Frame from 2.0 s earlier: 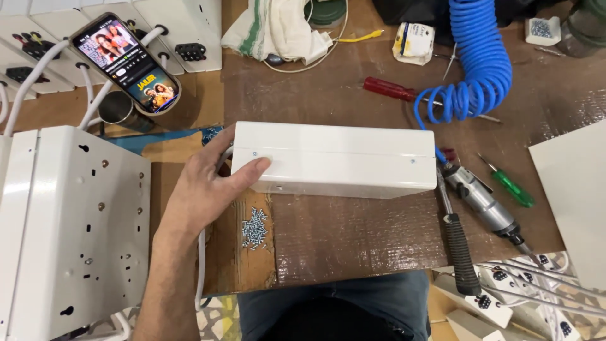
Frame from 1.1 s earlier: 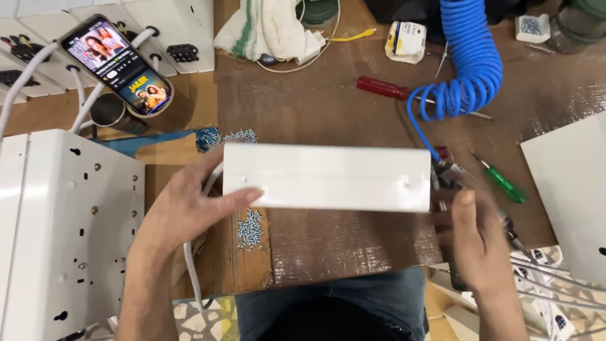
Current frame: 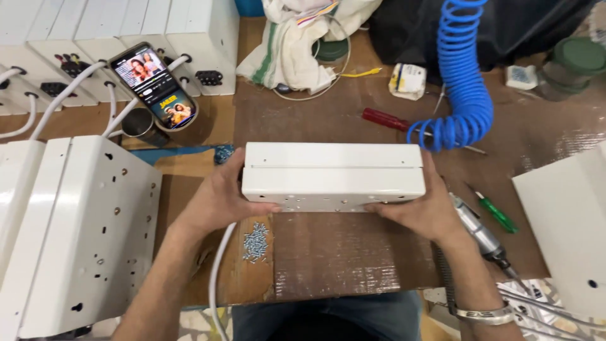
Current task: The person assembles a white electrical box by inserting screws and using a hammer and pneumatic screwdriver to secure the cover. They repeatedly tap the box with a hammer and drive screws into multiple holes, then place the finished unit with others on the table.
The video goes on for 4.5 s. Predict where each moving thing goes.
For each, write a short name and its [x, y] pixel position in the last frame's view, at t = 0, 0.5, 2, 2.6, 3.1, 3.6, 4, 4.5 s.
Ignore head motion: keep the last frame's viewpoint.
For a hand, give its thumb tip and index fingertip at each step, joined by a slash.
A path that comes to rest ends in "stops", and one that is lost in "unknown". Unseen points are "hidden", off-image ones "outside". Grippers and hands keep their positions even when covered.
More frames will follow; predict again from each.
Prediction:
white metal electrical box: [333, 176] [334, 177] [339, 182] [337, 191] [339, 189] [346, 189] stops
red-tipped mallet with black grip: [441, 251] [441, 251] [494, 195] [513, 162] [523, 144] [402, 113] [346, 96] [357, 108]
left hand: [277, 210]/[263, 149] [239, 152]/[262, 147] [375, 223]/[353, 154] [371, 228]/[353, 158] [372, 227]/[352, 158] stops
right hand: [372, 207]/[404, 148] [449, 162]/[404, 147] [486, 232]/[493, 207] [507, 172]/[530, 155] [498, 158]/[527, 151] [395, 122]/[416, 119] [341, 110]/[362, 110] [348, 122]/[371, 112]

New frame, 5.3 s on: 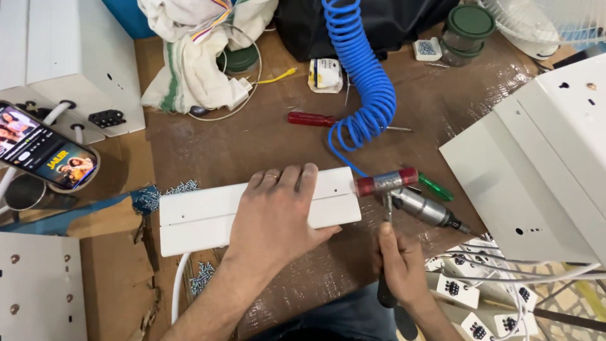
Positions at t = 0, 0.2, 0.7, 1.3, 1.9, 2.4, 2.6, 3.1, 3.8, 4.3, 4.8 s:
red-tipped mallet with black grip: [389, 237] [395, 232] [381, 232] [369, 238] [358, 229] [344, 161] [165, 181] [81, 184] [100, 178] [122, 180] [133, 189]
left hand: [334, 232]/[306, 168] [333, 230]/[308, 168] [327, 228]/[304, 169] [325, 231]/[300, 168] [322, 231]/[297, 170] [292, 239]/[245, 180] [293, 240]/[244, 186] [290, 240]/[236, 186] [290, 243]/[240, 191] [288, 241]/[238, 190] [290, 237]/[238, 192]
right hand: [398, 221]/[384, 251] [400, 223]/[383, 252] [385, 224]/[372, 253] [382, 223]/[377, 254] [367, 217]/[375, 203] [390, 153]/[385, 166] [271, 147]/[262, 129] [211, 169]/[186, 135] [201, 170]/[183, 147] [220, 167]/[208, 146] [233, 173]/[218, 150]

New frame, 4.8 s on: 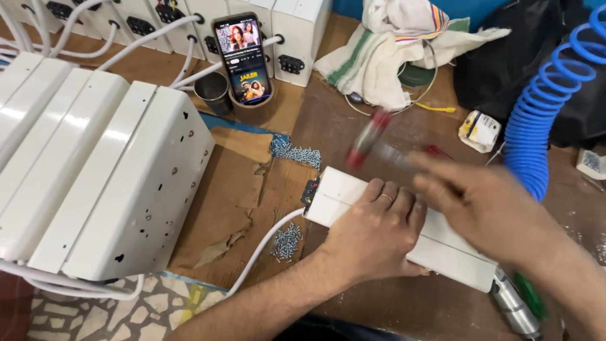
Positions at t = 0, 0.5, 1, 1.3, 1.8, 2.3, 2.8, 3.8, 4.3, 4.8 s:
white metal electrical box: [402, 230] [400, 226] [386, 222] [380, 224] [382, 225] [378, 223] [377, 231] [396, 223] stops
red-tipped mallet with black grip: [437, 177] [474, 179] [522, 317] [477, 328] [477, 326] [489, 326] [502, 337] [462, 312] stops
silver pneumatic screwdriver with blue coiled hose: [513, 305] [513, 305] [513, 305] [513, 305] [513, 305] [513, 305] [513, 305] [489, 293] [521, 334] outside
left hand: [422, 271]/[404, 204] [419, 271]/[407, 203] [416, 273]/[411, 196] [420, 275]/[413, 200] [422, 276]/[413, 203] [425, 277]/[414, 197] [453, 287]/[454, 221] [432, 261]/[425, 248] [276, 270]/[275, 261] [284, 269]/[275, 261]
right hand: [419, 189]/[409, 159] [455, 185]/[452, 153] [537, 297]/[501, 311] [508, 316]/[474, 327] [502, 311]/[471, 327] [504, 311]/[475, 325] [511, 316]/[487, 334] [471, 304]/[507, 284] [515, 299]/[513, 307] unknown

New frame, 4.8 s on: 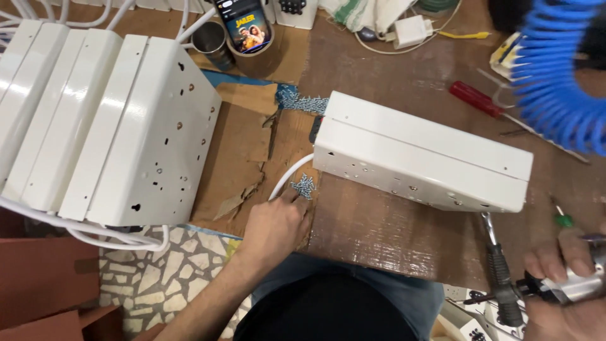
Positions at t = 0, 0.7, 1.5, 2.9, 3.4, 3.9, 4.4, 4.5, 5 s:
silver pneumatic screwdriver with blue coiled hose: [594, 281] outside outside outside outside outside outside outside outside
left hand: [308, 216]/[300, 209] [433, 264]/[445, 232] [476, 234]/[497, 192] [520, 171]/[532, 133] [515, 169]/[549, 119] [500, 216]/[530, 147] [495, 214]/[521, 157] [495, 213]/[521, 157] [498, 216]/[522, 163]

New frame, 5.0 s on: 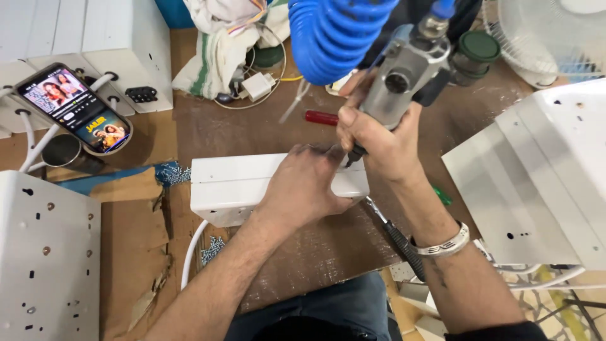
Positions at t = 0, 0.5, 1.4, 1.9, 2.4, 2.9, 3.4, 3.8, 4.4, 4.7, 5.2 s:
white metal electrical box: [278, 186] [289, 195] [257, 205] [245, 193] [248, 198] [238, 200] [238, 201] [239, 203] [251, 188] stops
red-tipped mallet with black grip: [389, 225] [389, 225] [389, 225] [386, 224] [326, 154] [249, 138] [248, 151] [245, 162] [453, 197] [507, 237] [437, 191]
silver pneumatic screwdriver with blue coiled hose: [394, 91] [518, 120] [376, 198] stops
green-handled screwdriver: [441, 196] [441, 196] [441, 196] [441, 196] [441, 196] [441, 196] [441, 196] [441, 196] [441, 196] [441, 196] [413, 181]
left hand: [348, 203]/[343, 157] [339, 212]/[325, 154] [230, 216]/[167, 165] [216, 200]/[155, 154] [217, 210]/[181, 172] [214, 212]/[178, 174] [215, 215]/[182, 175] [217, 213]/[180, 174] [187, 200]/[162, 166] [178, 168]/[177, 159] [123, 221]/[110, 212]
right hand: [347, 113]/[354, 94] [407, 97]/[415, 77] [380, 195]/[398, 177] [376, 218]/[381, 205] [325, 168]/[326, 149] [243, 147]/[246, 132] [249, 158]/[251, 139] [245, 162]/[247, 143] [423, 200]/[435, 199] [463, 224]/[475, 231] [416, 190]/[431, 192]

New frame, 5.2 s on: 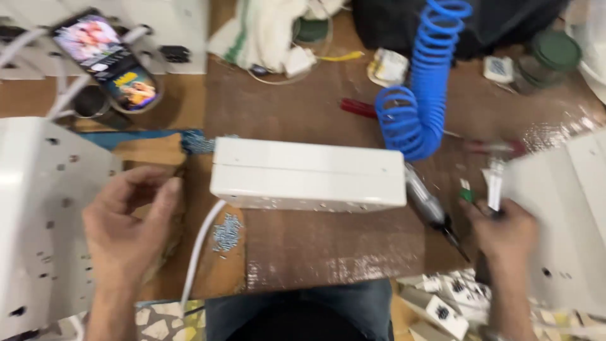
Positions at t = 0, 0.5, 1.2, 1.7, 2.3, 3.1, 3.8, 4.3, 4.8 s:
white metal electrical box: [309, 174] [309, 174] [309, 174] [309, 174] [309, 174] [314, 175] [323, 172] stops
red-tipped mallet with black grip: [493, 210] [413, 210] [396, 220] [408, 104] [398, 22] [341, 169] stops
green-handled screwdriver: [467, 194] [302, 266] [195, 93] [217, 112] [214, 114] [218, 123] [188, 131] [168, 137] [221, 105]
left hand: [176, 184]/[166, 172] [335, 267]/[360, 253] [226, 83]/[230, 92] [260, 105]/[243, 131] [256, 117]/[247, 134] [259, 128]/[252, 144] [216, 167]/[229, 194] [134, 101]/[177, 157] [251, 87]/[244, 138]
right hand: [468, 204]/[485, 210] [392, 222]/[407, 230] [374, 218]/[385, 230] [378, 100]/[400, 113] [358, 62]/[367, 41] [310, 194]/[331, 173] [317, 191]/[338, 173] stops

